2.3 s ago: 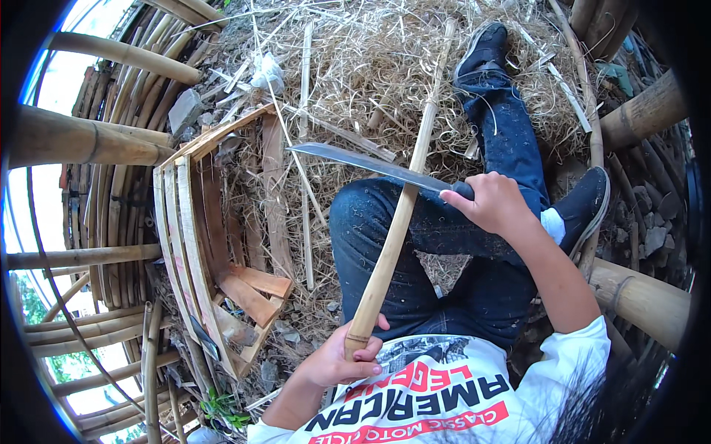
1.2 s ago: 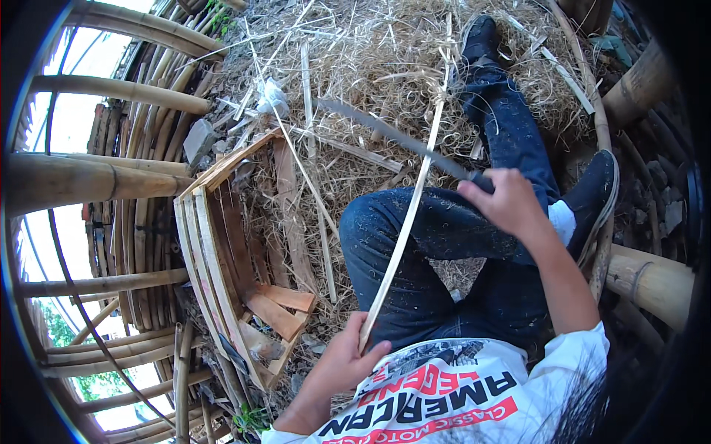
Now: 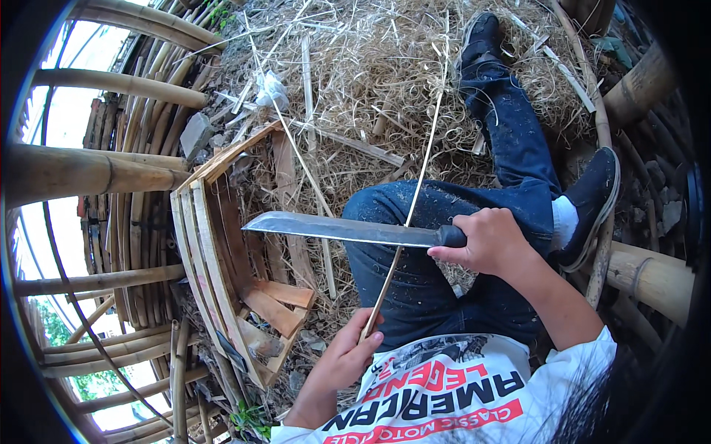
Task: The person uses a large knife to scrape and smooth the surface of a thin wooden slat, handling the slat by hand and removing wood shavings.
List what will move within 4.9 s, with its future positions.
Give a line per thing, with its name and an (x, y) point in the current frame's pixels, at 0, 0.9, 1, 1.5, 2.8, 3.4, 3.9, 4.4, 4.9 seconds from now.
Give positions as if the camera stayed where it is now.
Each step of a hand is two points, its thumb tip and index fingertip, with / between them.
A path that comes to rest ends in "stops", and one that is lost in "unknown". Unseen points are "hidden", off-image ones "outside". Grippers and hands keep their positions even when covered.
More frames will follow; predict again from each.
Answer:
large knife with black handle: (361, 231) (363, 213) (363, 212) (443, 111) (423, 110) (419, 98) (381, 181) (341, 261) (364, 240)
long thin bamboo slat: (417, 194) (410, 197) (410, 196) (424, 195) (429, 195) (422, 180) (408, 209) (401, 214) (404, 221)
left hand: (384, 332)/(384, 320) (378, 337)/(378, 323) (378, 338)/(378, 324) (377, 349)/(378, 331) (376, 355)/(378, 335) (381, 341)/(377, 324) (383, 363)/(394, 348) (380, 342)/(392, 340) (381, 355)/(392, 350)
right hand: (431, 251)/(469, 238) (434, 229)/(470, 214) (434, 228)/(470, 213) (480, 149)/(504, 162) (463, 135)/(491, 141) (452, 128)/(476, 136) (441, 205)/(469, 195) (423, 308)/(442, 289) (438, 279)/(465, 270)

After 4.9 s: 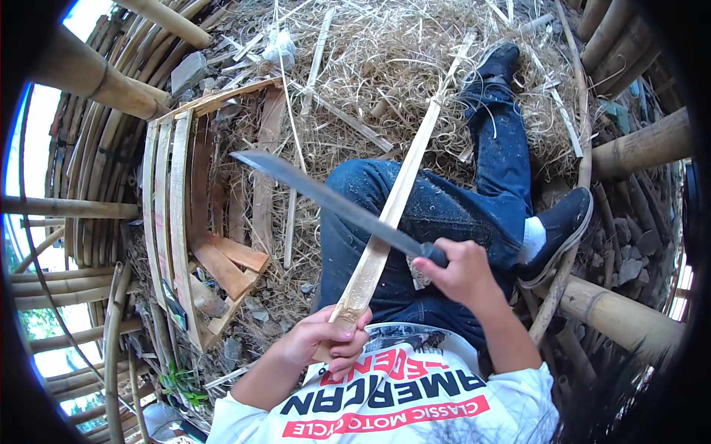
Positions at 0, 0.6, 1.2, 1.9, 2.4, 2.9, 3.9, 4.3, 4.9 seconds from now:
large knife with black handle: (347, 209) (325, 242) (360, 192) (346, 188) (346, 183) (348, 175) (357, 158) (318, 230) (312, 244)
left hand: (351, 326)/(361, 323) (343, 336)/(356, 322) (331, 354)/(348, 338) (327, 376)/(345, 353) (325, 373)/(344, 349) (320, 377)/(339, 352) (324, 368)/(341, 343) (365, 334)/(372, 315) (362, 328)/(369, 312)
right hand: (413, 262)/(437, 261) (403, 291)/(434, 288) (423, 244)/(450, 244) (416, 250)/(448, 248) (416, 239)/(451, 237) (424, 224)/(450, 230) (426, 197)/(453, 207) (405, 276)/(434, 269) (394, 275)/(432, 262)

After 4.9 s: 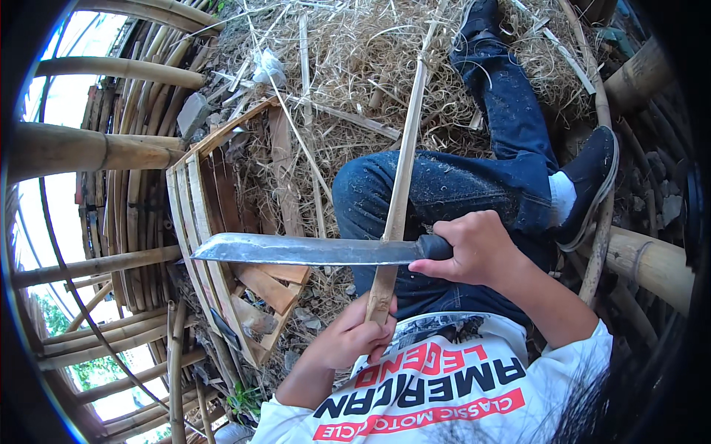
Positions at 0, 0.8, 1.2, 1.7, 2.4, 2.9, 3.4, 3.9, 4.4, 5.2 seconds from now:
large knife with black handle: (327, 251) (363, 156) (386, 120) (400, 102) (364, 121) (400, 81) (404, 91) (382, 120) (404, 79) (406, 89)
long thin bamboo slat: (404, 172) (406, 180) (411, 178) (410, 172) (384, 168) (395, 170) (401, 155) (392, 152) (403, 146) (404, 153)
left hand: (387, 325)/(394, 308) (384, 349)/(397, 323) (379, 366)/(393, 342) (362, 377)/(379, 354) (340, 347)/(351, 341) (342, 378)/(355, 365) (335, 328)/(353, 340) (337, 323)/(351, 337) (346, 316)/(353, 327) (351, 333)/(354, 335)
right hand: (413, 266)/(454, 245) (430, 175)/(467, 172) (440, 141)/(472, 145) (441, 119)/(474, 126) (428, 140)/(455, 140) (445, 110)/(474, 112) (449, 117)/(478, 112) (460, 138)/(459, 129) (472, 115)/(474, 106) (471, 128)/(469, 121)

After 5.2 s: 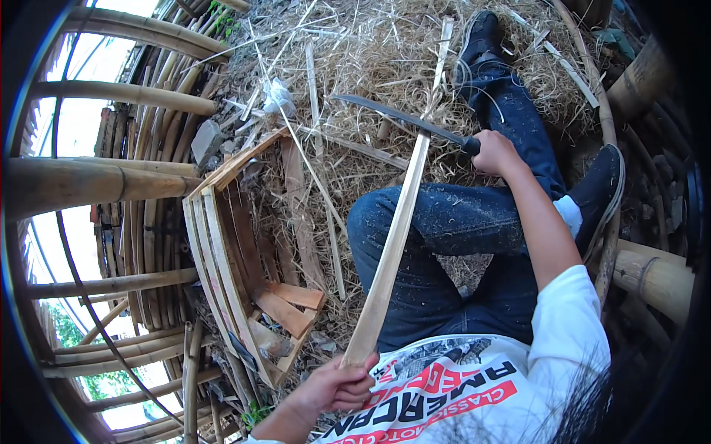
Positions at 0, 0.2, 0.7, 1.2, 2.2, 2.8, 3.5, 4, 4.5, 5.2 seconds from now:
large knife with black handle: (411, 120) (409, 124) (422, 106) (404, 129) (328, 291) (336, 283) (338, 272) (343, 265) (417, 148) (397, 138)
long thin bamboo slat: (409, 191) (407, 187) (404, 191) (401, 193) (400, 209) (400, 217) (395, 220) (393, 224) (389, 228) (401, 206)
left hand: (361, 359)/(364, 362) (363, 360)/(366, 358) (359, 360)/(363, 357) (362, 361)/(367, 356) (396, 335)/(391, 320) (391, 333)/(390, 316) (385, 331)/(384, 315) (380, 333)/(379, 319) (367, 349)/(369, 338) (373, 348)/(373, 336)
right hand: (476, 156)/(474, 148) (475, 154)/(473, 145) (485, 142)/(486, 134) (474, 158)/(471, 149) (430, 301)/(432, 286) (439, 280)/(445, 269) (444, 267)/(449, 255) (454, 259)/(458, 250) (490, 192)/(496, 185) (470, 170)/(475, 164)

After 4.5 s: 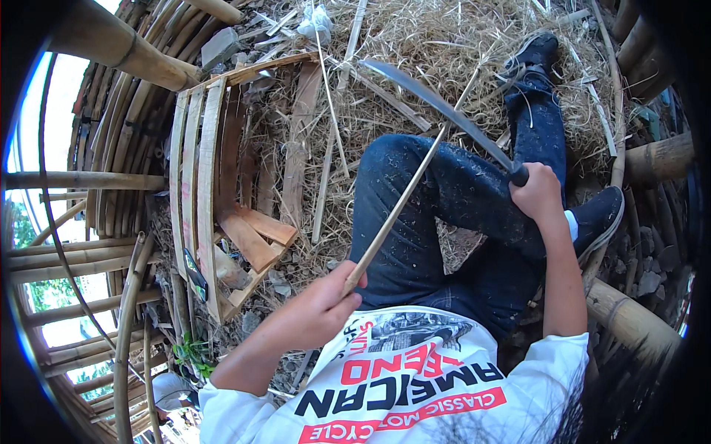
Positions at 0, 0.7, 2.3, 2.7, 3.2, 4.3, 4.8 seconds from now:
large knife with black handle: (453, 114) (437, 98) (461, 67) (445, 79) (452, 81) (466, 61) (443, 82)
long thin bamboo slat: (420, 172) (433, 156) (438, 137) (429, 131) (438, 133) (450, 132) (439, 138)
left hand: (358, 298)/(362, 285) (363, 298)/(365, 285) (365, 278)/(362, 284) (362, 274)/(357, 282) (371, 284)/(373, 285) (360, 273)/(370, 289) (359, 265)/(368, 286)
right hand: (508, 180)/(514, 177) (495, 154)/(499, 152) (505, 120)/(510, 116) (495, 135)/(496, 130) (507, 123)/(508, 118) (512, 117)/(517, 111) (495, 134)/(494, 127)

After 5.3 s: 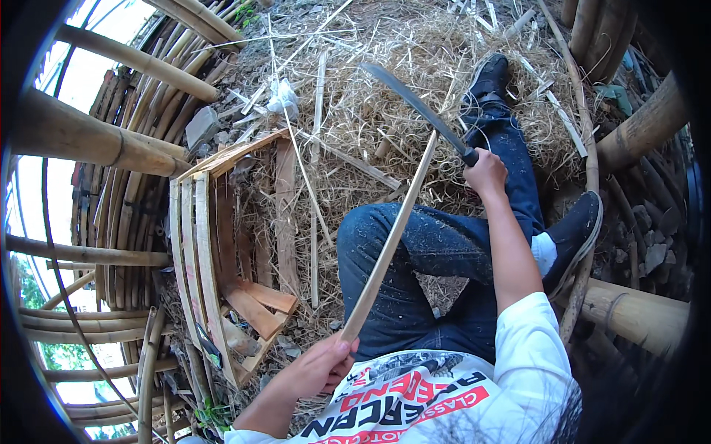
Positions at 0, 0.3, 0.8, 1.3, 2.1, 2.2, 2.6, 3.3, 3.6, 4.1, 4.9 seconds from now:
large knife with black handle: (428, 112) (448, 100) (439, 84) (315, 264) (310, 301) (313, 299) (322, 291) (314, 311) (339, 273) (336, 266) (357, 247)
long thin bamboo slat: (408, 204) (399, 210) (391, 214) (389, 232) (394, 239) (393, 238) (388, 246) (402, 241) (399, 236) (401, 237) (406, 239)
left hand: (348, 337)/(354, 348) (330, 343)/(344, 358) (351, 336)/(356, 329) (354, 344)/(365, 330) (379, 364)/(377, 339) (378, 364)/(376, 341) (375, 370)/(372, 345) (385, 377)/(384, 349) (379, 377)/(379, 348) (381, 380)/(380, 352) (382, 390)/(381, 358)
right hand: (469, 165)/(470, 156) (488, 155)/(493, 149) (473, 160)/(478, 159) (397, 304)/(414, 286) (387, 328)/(418, 313) (389, 327)/(421, 312) (400, 317)/(431, 303) (393, 336)/(431, 316) (412, 305)/(444, 292) (405, 309)/(441, 295) (420, 276)/(455, 266)

